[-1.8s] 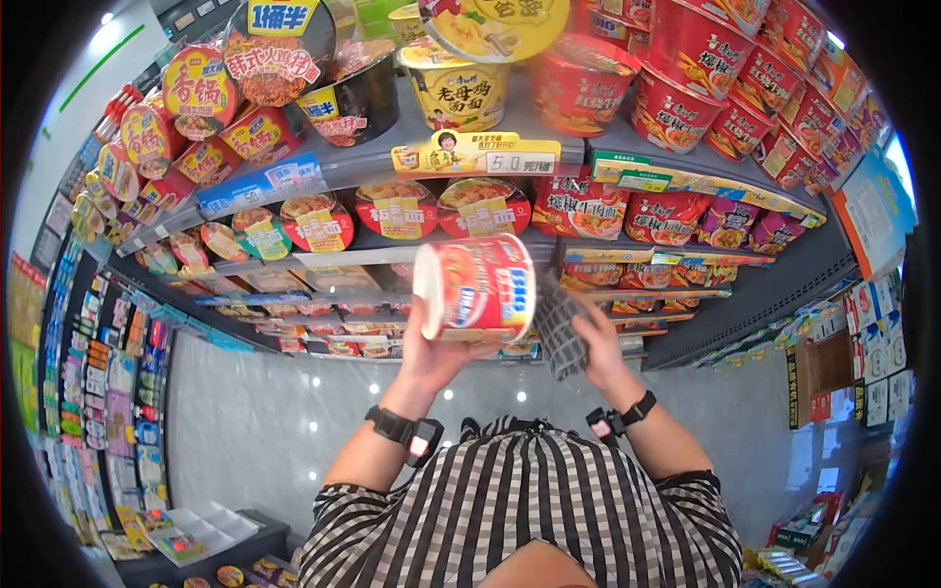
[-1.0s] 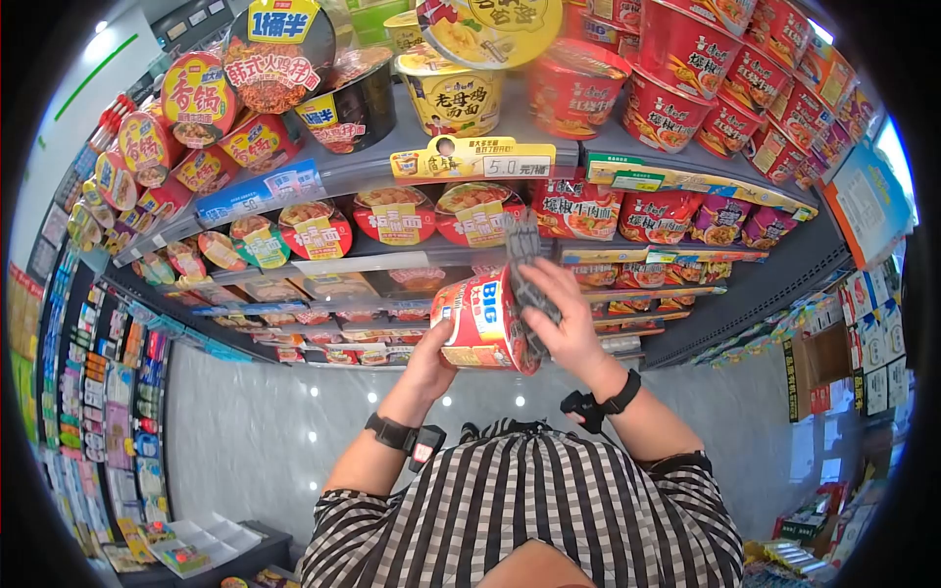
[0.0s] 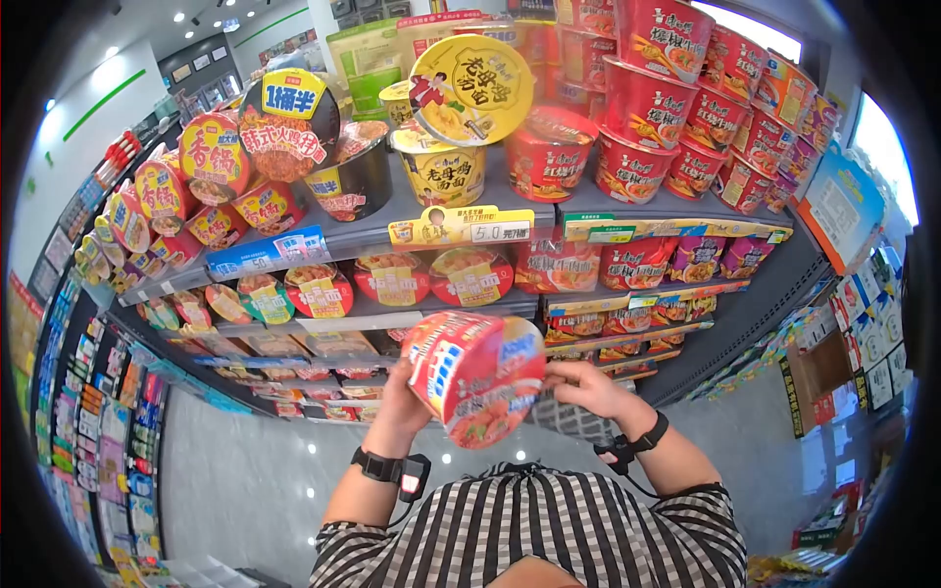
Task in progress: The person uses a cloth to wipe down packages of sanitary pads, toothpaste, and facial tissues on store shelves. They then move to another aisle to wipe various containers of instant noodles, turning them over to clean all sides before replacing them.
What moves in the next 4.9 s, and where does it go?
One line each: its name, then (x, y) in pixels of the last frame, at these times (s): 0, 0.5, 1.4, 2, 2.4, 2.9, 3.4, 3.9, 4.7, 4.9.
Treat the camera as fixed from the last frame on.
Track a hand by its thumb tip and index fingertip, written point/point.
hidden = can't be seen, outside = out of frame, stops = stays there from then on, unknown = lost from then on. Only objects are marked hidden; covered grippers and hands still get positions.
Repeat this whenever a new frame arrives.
red BIG instant noodle bowl: (475, 376) (565, 311) (633, 118) (611, 97) (596, 78) (578, 88) stops
gray checked cloth: (573, 419) (606, 399) (652, 236) (652, 212) (648, 190) (630, 179) (634, 188) (654, 261) (618, 346) (605, 347)
left hand: (403, 358)/(437, 334) (489, 266)/(518, 257) (481, 142)/(466, 98) (517, 138)/(516, 31) (492, 130)/(478, 34) (476, 135)/(452, 36) (471, 140)/(455, 42) (602, 336)/(577, 236) (626, 382)/(612, 299) (615, 391)/(590, 288)
right hand: (548, 392)/(534, 385) (597, 359)/(584, 354) (664, 170)/(646, 171) (653, 141)/(635, 140) (642, 119)/(623, 119) (616, 113)/(614, 136) (618, 124)/(624, 151) (685, 255)/(676, 235) (624, 383)/(610, 310) (616, 392)/(595, 317)

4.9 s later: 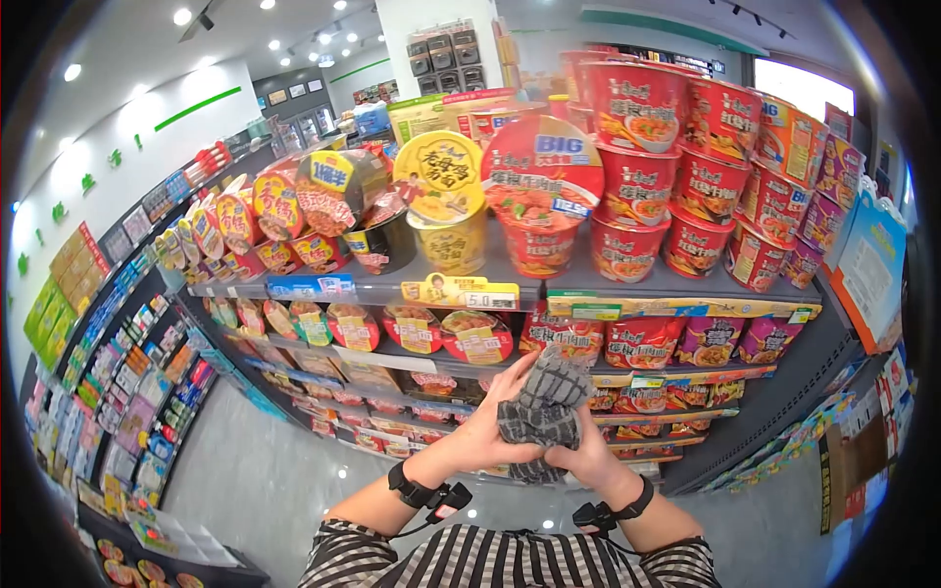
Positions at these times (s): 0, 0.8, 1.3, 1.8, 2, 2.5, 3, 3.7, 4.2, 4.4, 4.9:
gray checked cloth: (543, 412) (327, 358) (319, 266) (334, 209) (334, 208) (357, 269) (299, 254) (259, 327) (286, 326) (313, 401) (373, 426)
black instant noodle bowl with yellow label: (332, 190) (332, 190) (332, 190) (329, 193) (334, 190) (313, 246) (308, 290) (308, 308) (316, 355) (339, 365) (326, 415)
left hand: (540, 453)/(536, 357) (318, 376)/(327, 337) (293, 273)/(296, 245) (319, 229)/(332, 224) (329, 229)/(339, 222) (279, 296)/(274, 229) (283, 318)/(281, 266) (294, 339)/(284, 294) (298, 371)/(299, 333) (307, 373)/(309, 346) (295, 434)/(293, 395)
right hand: (541, 454)/(550, 386) (317, 382)/(321, 352) (306, 280)/(338, 232) (321, 207)/(345, 179) (326, 218)/(344, 178) (346, 300)/(375, 231) (310, 278)/(288, 237) (275, 345)/(254, 323) (298, 354)/(276, 313) (333, 428)/(302, 397) (356, 430)/(375, 392)

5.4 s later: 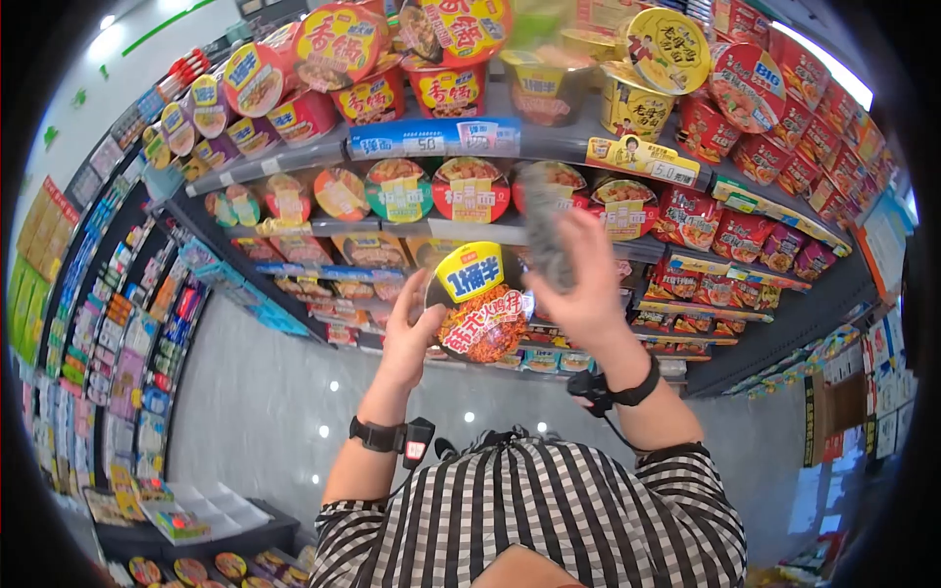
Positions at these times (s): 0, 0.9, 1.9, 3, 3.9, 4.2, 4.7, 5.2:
gray checked cloth: (548, 229) (461, 294) (454, 303) (528, 355) (501, 292) (519, 294) (497, 346) (487, 345)
black instant noodle bowl with yellow label: (478, 301) (443, 249) (467, 273) (464, 292) (441, 306) (461, 373) (470, 389) (470, 387)
left hand: (441, 309)/(428, 277) (408, 269)/(388, 231) (442, 286)/(420, 236) (422, 312)/(419, 246) (414, 315)/(421, 277) (433, 368)/(448, 343) (455, 389)/(469, 356) (462, 391)/(477, 354)
right hand: (536, 277)/(553, 218) (484, 325)/(464, 294) (476, 334)/(453, 302) (502, 343)/(497, 308) (498, 337)/(501, 301) (515, 316)/(513, 276) (494, 352)/(489, 336) (479, 349)/(472, 326)

